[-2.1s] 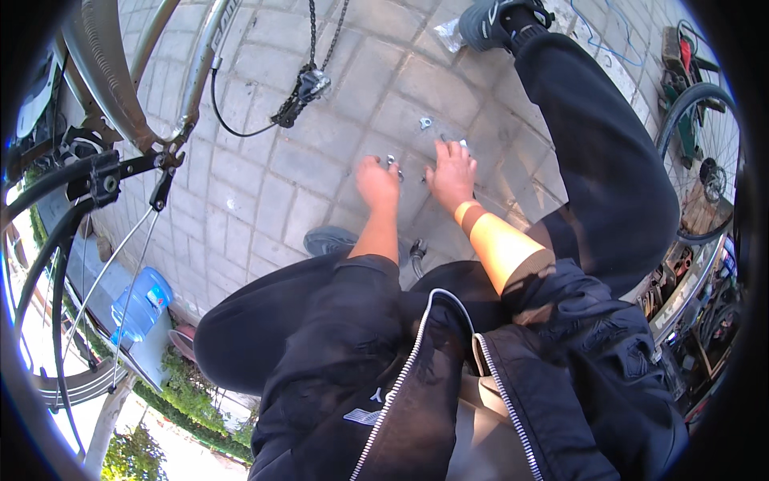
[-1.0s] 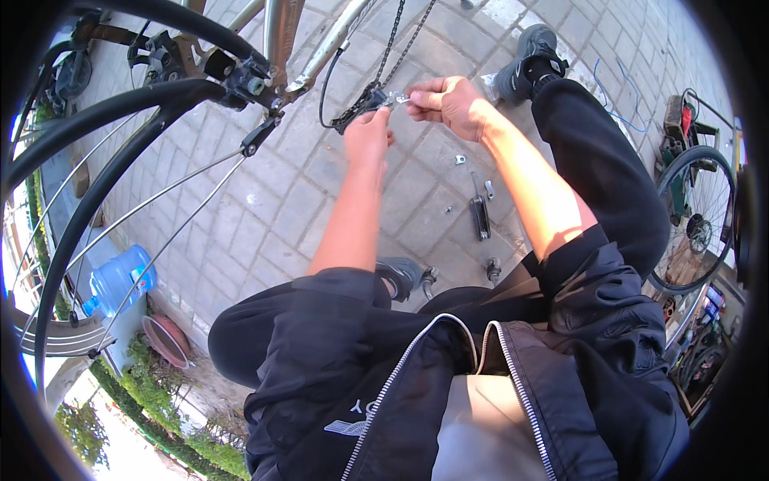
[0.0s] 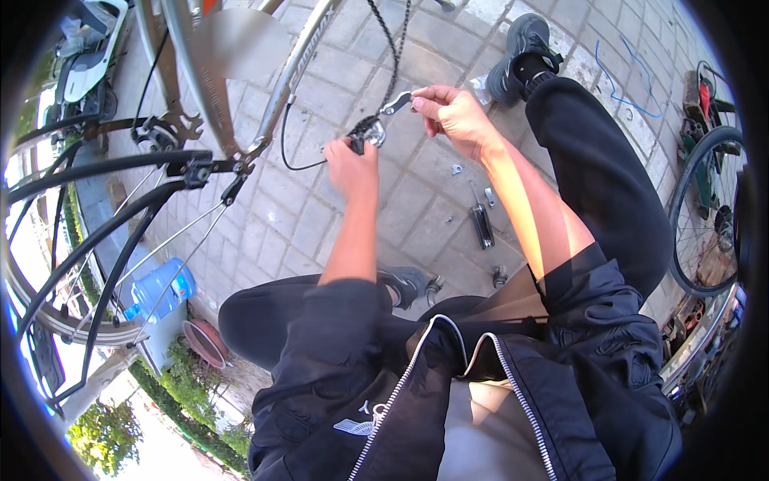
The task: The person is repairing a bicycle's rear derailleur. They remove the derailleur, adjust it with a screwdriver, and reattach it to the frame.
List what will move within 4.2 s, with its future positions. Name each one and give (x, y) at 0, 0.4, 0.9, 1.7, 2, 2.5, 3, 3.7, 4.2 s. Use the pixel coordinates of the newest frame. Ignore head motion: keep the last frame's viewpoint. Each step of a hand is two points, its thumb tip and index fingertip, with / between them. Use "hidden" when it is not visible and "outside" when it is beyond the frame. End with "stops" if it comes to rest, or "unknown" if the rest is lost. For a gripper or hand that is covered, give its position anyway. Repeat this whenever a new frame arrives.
black and silver rear derailleur: (367, 133) (345, 206) (336, 252) (330, 264) (329, 265) (327, 267) (333, 253) (334, 255) (361, 231)
small silver derailleur hanger: (398, 102) (355, 178) (305, 253) (314, 252) (291, 258) (322, 248) (319, 232) (329, 237) (396, 225)
left hand: (367, 144)/(346, 144) (351, 220)/(327, 224) (364, 247)/(334, 251) (360, 251)/(330, 255) (359, 249)/(328, 251) (357, 251)/(327, 253) (355, 244)/(329, 245) (360, 253)/(332, 255) (378, 237)/(354, 240)
right hand: (411, 103)/(407, 101) (371, 177)/(366, 168) (309, 248)/(297, 237) (318, 247)/(303, 233) (296, 259)/(285, 250) (334, 252)/(323, 241) (327, 222)/(315, 215) (355, 237)/(347, 227) (410, 239)/(401, 226)

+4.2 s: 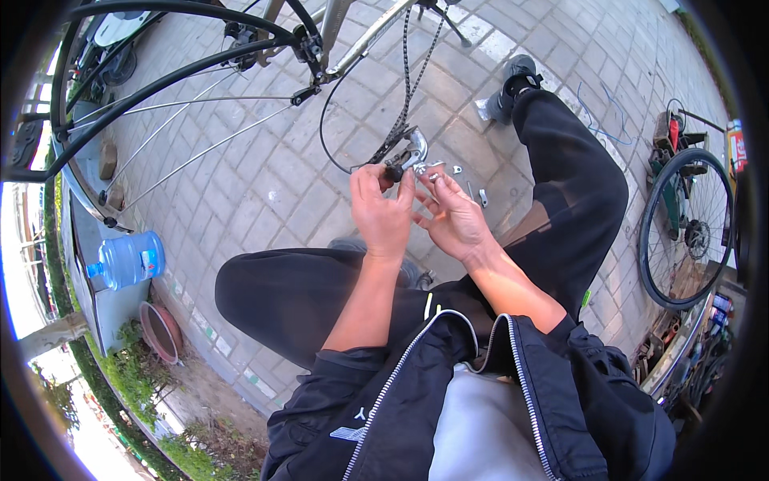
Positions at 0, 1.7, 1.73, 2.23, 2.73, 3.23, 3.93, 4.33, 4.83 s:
black and silver rear derailleur: (405, 154) (425, 136) (423, 137) (416, 140) stops
small silver derailleur hanger: (425, 167) (366, 159) (364, 158) (394, 155) (387, 152) (392, 151) stops
left hand: (409, 175)/(389, 172) (379, 159)/(375, 157) (375, 159)/(370, 156) (391, 166)/(388, 146) (383, 164)/(381, 147) (386, 164)/(387, 148) (392, 163)/(391, 147) (392, 165)/(390, 145) (397, 169)/(394, 142)
right hand: (437, 179)/(429, 170) (412, 169)/(424, 146) (411, 170)/(423, 147) (406, 178)/(414, 155) (402, 180)/(410, 156) (401, 181)/(409, 156) (404, 180)/(411, 155) (404, 184)/(408, 157) (403, 187)/(408, 159)

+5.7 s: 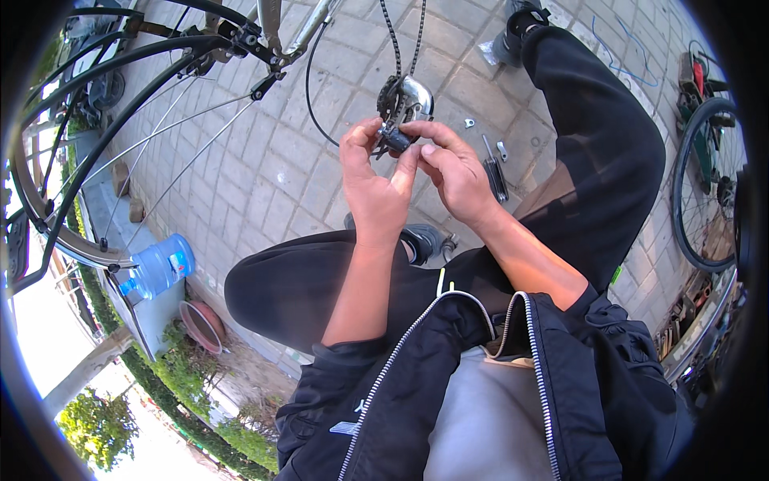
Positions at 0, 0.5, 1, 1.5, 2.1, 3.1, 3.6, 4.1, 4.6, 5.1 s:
black and silver rear derailleur: (404, 109) (398, 110) (401, 100) (404, 100) (398, 97) (394, 92) (391, 92) (399, 97) (401, 105) (394, 106)
small silver derailleur hanger: (382, 127) (371, 123) (377, 114) (374, 116) (369, 118) (363, 113) (362, 111) (371, 108) (373, 126) (370, 132)
black and blue folding multi-tool: (496, 178) (496, 178) (491, 169) (487, 164) (484, 193) (488, 180) (488, 176) (495, 186) (480, 196) (473, 199)
left hand: (415, 150)/(377, 119) (406, 145)/(371, 119) (411, 137)/(376, 109) (412, 140)/(378, 111) (403, 146)/(392, 120) (396, 145)/(390, 116) (394, 139)/(385, 109) (400, 140)/(396, 110) (399, 152)/(401, 128) (390, 158)/(394, 134)
right hand: (425, 148)/(401, 133) (479, 106)/(459, 101) (481, 188)/(502, 175) (487, 192)/(482, 154) (485, 219)/(467, 161) (509, 205)/(469, 167) (497, 204)/(464, 149) (498, 188)/(461, 166) (482, 211)/(468, 182) (482, 182)/(460, 172)

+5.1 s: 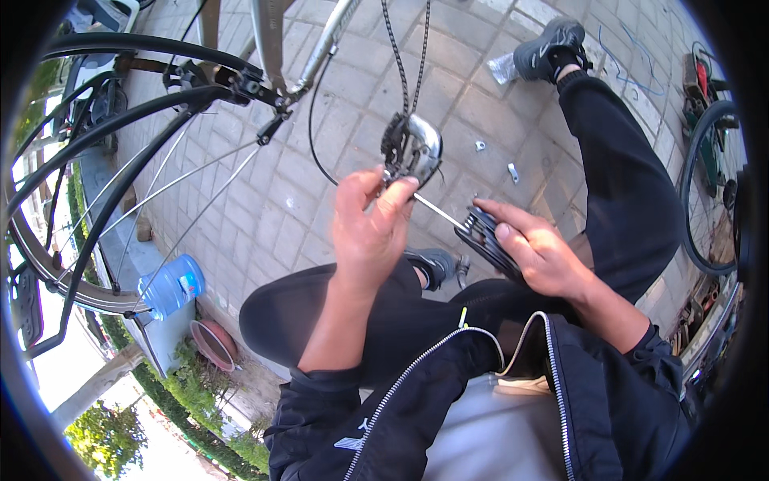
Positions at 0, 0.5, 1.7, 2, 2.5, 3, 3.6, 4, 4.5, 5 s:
black and silver rear derailleur: (411, 148) (419, 159) (426, 144) (408, 147) (404, 151) (408, 152) (427, 157) (432, 163) (422, 166) (420, 169)
small silver derailleur hanger: (387, 176) (394, 185) hidden hidden (379, 178) (384, 167) (408, 168) (421, 174) (414, 181) (412, 183)
black and blue folding multi-tool: (490, 242) (482, 258) (504, 238) (483, 231) (478, 259) (475, 262) (495, 249) (500, 250) (493, 242) (486, 250)
left hand: (407, 200)/(412, 181) (410, 212)/(418, 192) (426, 190)/(425, 172) (408, 195)/(408, 177) (402, 201)/(406, 186) (407, 197)/(381, 173) (415, 200)/(397, 173) (410, 200)/(410, 172) (401, 202)/(400, 172) (397, 199)/(391, 183)
right hand: (500, 226)/(477, 212) (467, 293)/(476, 229) (513, 214)/(474, 229) (482, 210)/(462, 201) (476, 269)/(460, 243) (477, 254)/(452, 229) (504, 244)/(476, 213) (505, 250)/(484, 221) (491, 248)/(479, 217) (479, 250)/(475, 230)

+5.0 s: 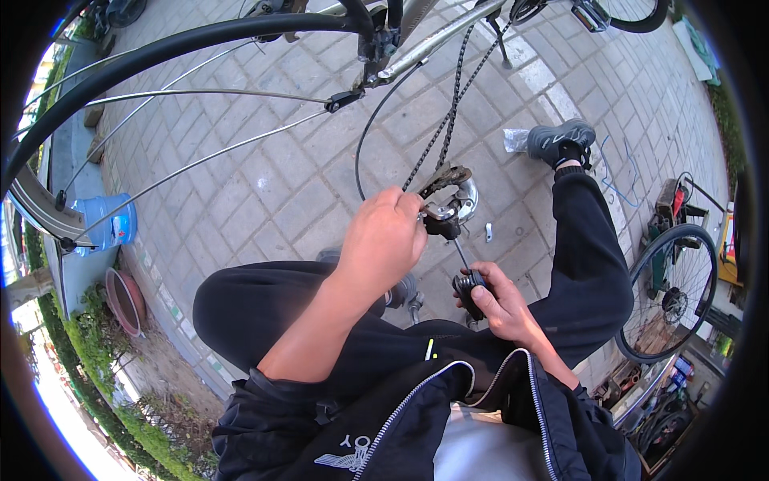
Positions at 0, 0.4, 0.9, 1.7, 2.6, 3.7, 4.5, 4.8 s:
black and blue folding multi-tool: (472, 292) (473, 293) (474, 285) (469, 272) (458, 279) (465, 308) (457, 298) (463, 292)
left hand: (414, 221)/(416, 205) (427, 226)/(416, 205) (442, 233)/(409, 211) (421, 214)/(438, 191) (442, 235)/(439, 195) (435, 236)/(431, 201) (442, 230)/(440, 197) (443, 225)/(440, 192)
right hand: (470, 290)/(464, 272) (474, 281)/(461, 271) (455, 291)/(459, 276) (442, 289)/(458, 260) (435, 285)/(452, 252) (462, 262)/(422, 286) (456, 285)/(438, 267) (474, 250)/(436, 259)

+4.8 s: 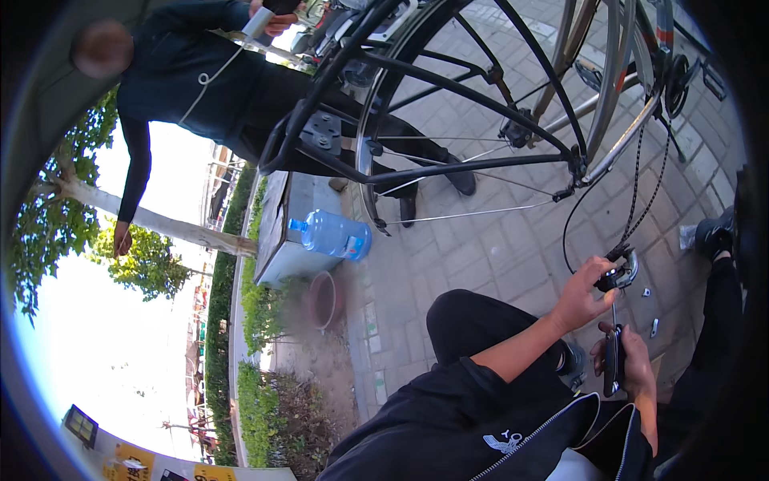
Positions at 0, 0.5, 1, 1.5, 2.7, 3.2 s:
right hand: (630, 321)/(604, 327) (639, 323)/(623, 320) (619, 326)/(589, 342) (615, 334)/(598, 333) (621, 332)/(600, 342) (598, 343)/(625, 311)

